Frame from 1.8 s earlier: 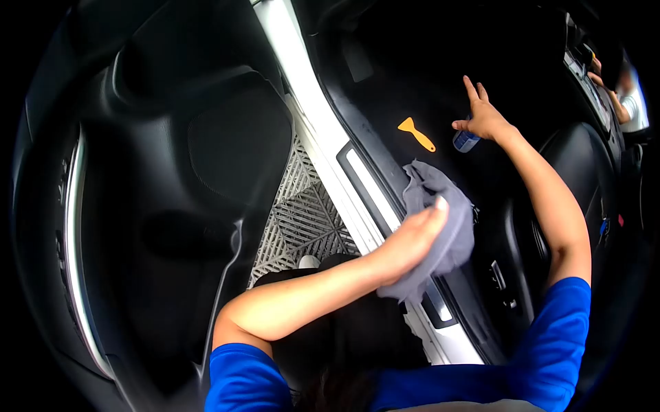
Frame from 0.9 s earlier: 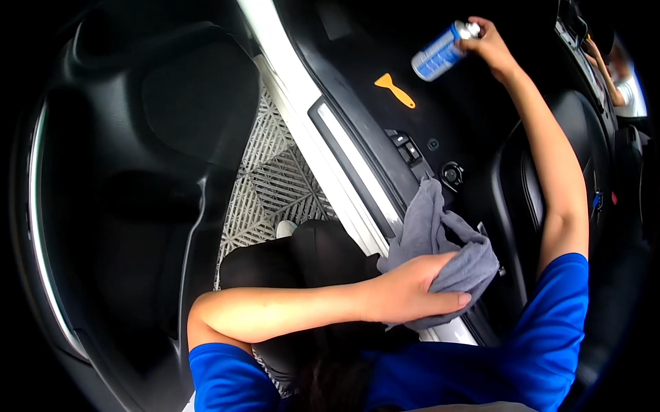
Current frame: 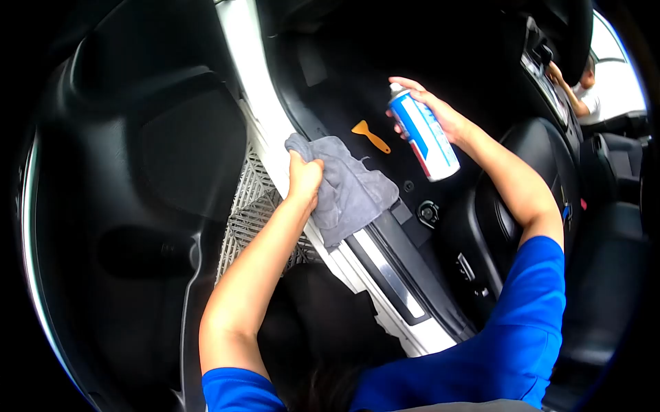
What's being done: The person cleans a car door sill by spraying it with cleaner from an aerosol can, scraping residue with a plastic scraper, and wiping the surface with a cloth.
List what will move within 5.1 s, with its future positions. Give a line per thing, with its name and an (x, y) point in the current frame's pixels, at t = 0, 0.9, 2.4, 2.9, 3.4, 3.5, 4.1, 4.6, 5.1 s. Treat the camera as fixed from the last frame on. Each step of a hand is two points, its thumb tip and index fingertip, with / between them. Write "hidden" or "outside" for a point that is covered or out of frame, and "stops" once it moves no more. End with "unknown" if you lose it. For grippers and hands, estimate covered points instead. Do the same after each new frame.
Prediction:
blue and white aerosol can: (424, 134) (363, 152) (376, 117) (407, 114) (416, 119) stops
gray cloth: (345, 191) (339, 191) (341, 187) (360, 198) (359, 187) (345, 184) (367, 137) (375, 183) (413, 137)
left hand: (322, 163)/(313, 139) (310, 168)/(307, 150) (314, 169)/(313, 148) (319, 152)/(343, 158) (297, 142)/(341, 140) (281, 141)/(325, 136) (328, 155)/(338, 142) (376, 178)/(374, 159) (409, 192)/(413, 191)
right hand: (411, 92)/(390, 82) (335, 142)/(326, 122) (355, 108)/(351, 79) (406, 106)/(400, 83) (358, 153)/(330, 167) (365, 161)/(338, 172) (405, 56)/(387, 55) (380, 168)/(360, 167) (410, 25)/(375, 28)

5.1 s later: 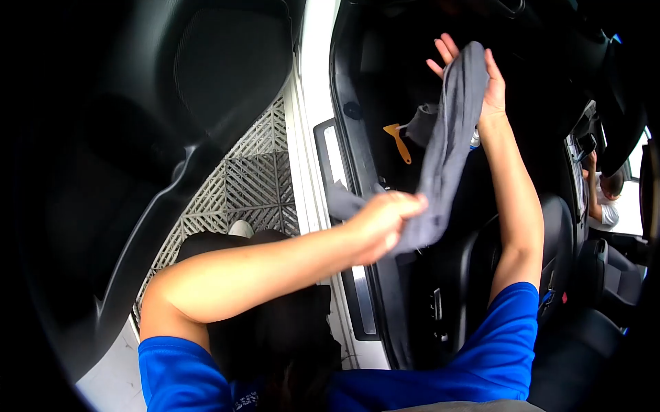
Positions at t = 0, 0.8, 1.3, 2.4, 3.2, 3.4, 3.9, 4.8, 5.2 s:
gray cloth: (449, 149) (404, 188) (404, 186) (403, 182) (404, 185) stops
left hand: (424, 199)/(425, 203) (343, 330)/(373, 309) (334, 327)/(367, 304) (338, 332)/(366, 309) (336, 331)/(365, 308) (336, 330)/(364, 309) stops
right hand: (487, 48)/(454, 37) (373, 127)/(367, 119) (371, 126)/(360, 116) (374, 118)/(361, 112) (378, 127)/(367, 121) (375, 125)/(363, 121) (371, 122)/(359, 117) (376, 121)/(365, 119) (379, 129)/(367, 124)

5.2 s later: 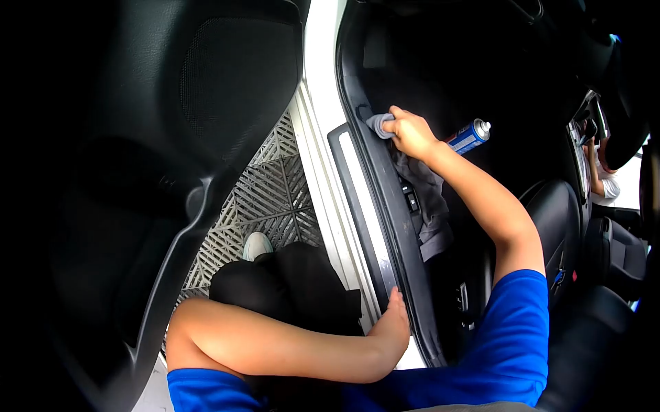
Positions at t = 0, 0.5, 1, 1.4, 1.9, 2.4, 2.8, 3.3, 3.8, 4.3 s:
gray cloth: (425, 187) (414, 173) (417, 179) (417, 180) (428, 203) (441, 193) (462, 222) (430, 199) (400, 214) (493, 306)
left hand: (379, 339)/(400, 316) (381, 338)/(401, 313) (366, 333)/(384, 311) (378, 330)/(393, 306) (384, 303)/(402, 281) (417, 276)/(426, 268) (446, 239)/(445, 169) (403, 122)/(428, 123) (288, 84)/(410, 55) outside/(553, 220)
right hand: (394, 131)/(381, 127) (361, 96)/(355, 88) (358, 102)/(359, 92) (355, 101)/(355, 91) (381, 159)/(376, 143) (454, 149)/(445, 132) (473, 195)/(452, 179) (502, 150)/(501, 133) (521, 155)/(517, 150) (524, 142)/(534, 136)

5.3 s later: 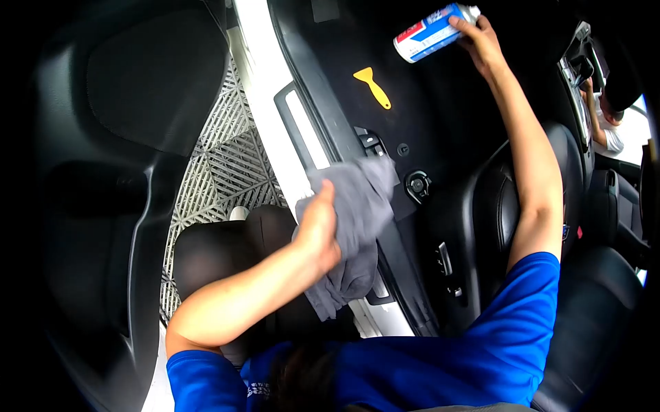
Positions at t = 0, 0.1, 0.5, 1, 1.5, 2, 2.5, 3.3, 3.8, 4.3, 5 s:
blue and white aerosol can: (434, 33) (441, 42) (404, 108) (395, 113) (396, 113) (396, 117) (398, 118) (404, 115) (409, 117) (413, 125) (436, 67)
gray cloth: (351, 227) (362, 246) (324, 212) (331, 212) (332, 210) (329, 211) (331, 210) (333, 208) (333, 211) (330, 216) (328, 215)
left hand: (326, 179)/(357, 183) (346, 201)/(375, 213) (313, 140)/(305, 124) (327, 160)/(318, 126) (321, 158)/(310, 109) (325, 160)/(314, 104) (325, 160)/(318, 101) (327, 162)/(321, 102) (327, 165)/(323, 105) (326, 168)/(322, 106) (308, 126)/(312, 113)
right hand: (452, 22)/(460, 13) (462, 11)/(459, 7) (376, 91)/(367, 56) (369, 109)/(357, 73) (367, 110)/(354, 74) (365, 112)/(353, 77) (365, 112)/(353, 76) (370, 109)/(358, 79) (376, 116)/(359, 85) (389, 134)/(365, 110) (419, 55)/(433, 29)

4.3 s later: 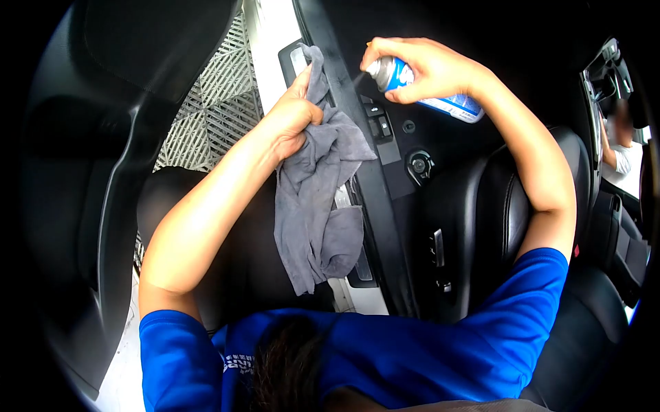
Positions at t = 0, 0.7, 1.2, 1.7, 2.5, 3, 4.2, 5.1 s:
blue and white aerosol can: (424, 90) (455, 45) (438, 62) stops
gray cloth: (320, 180) (317, 179) (330, 185) (317, 226) (320, 224) (323, 229) stops
yellow plastic scraper: (383, 52) (383, 52) (383, 52) (377, 46) outside (347, 8) (321, 16) (330, 20)
left hand: (321, 126)/(327, 63) (309, 79)/(316, 68) (332, 109)/(345, 114) (369, 306)/(374, 304) (370, 308)/(372, 302) (370, 315)/(368, 311) (370, 316)/(368, 312) (362, 316)/(363, 315)
right hand: (396, 98)/(372, 70) (439, 32)/(456, 9) (449, 26)/(454, 5) (382, 55)/(391, 51) outside (349, 6)/(351, 17) (330, 34)/(332, 32) (333, 37)/(335, 34)

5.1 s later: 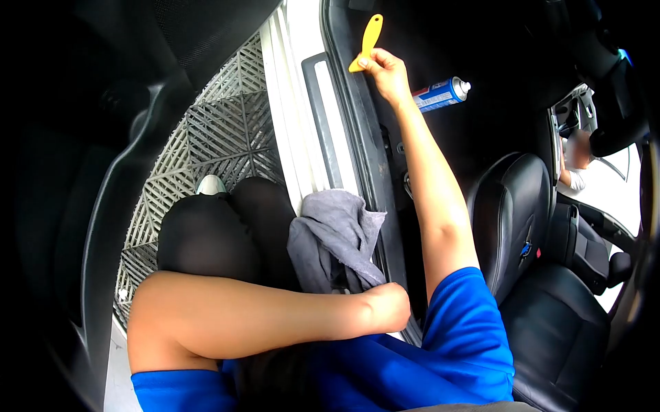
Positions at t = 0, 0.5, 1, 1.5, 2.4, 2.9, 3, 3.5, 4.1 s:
yellow plastic scraper: (367, 43) (373, 63) (376, 74) (388, 94) (395, 167) (392, 151) (395, 157) (398, 155) (404, 143)
left hand: (382, 319)/(380, 319) (375, 317)/(376, 316) (374, 316)/(374, 314) (373, 313)/(376, 309) (368, 319)/(368, 316) stops
right hand: (358, 58)/(358, 55) (365, 80)/(365, 76) (366, 87)/(368, 82) (374, 108)/(377, 103) (385, 166)/(383, 155) (383, 146)/(381, 139) (382, 149)/(379, 142) (385, 147)/(380, 138) (384, 133)/(381, 127)

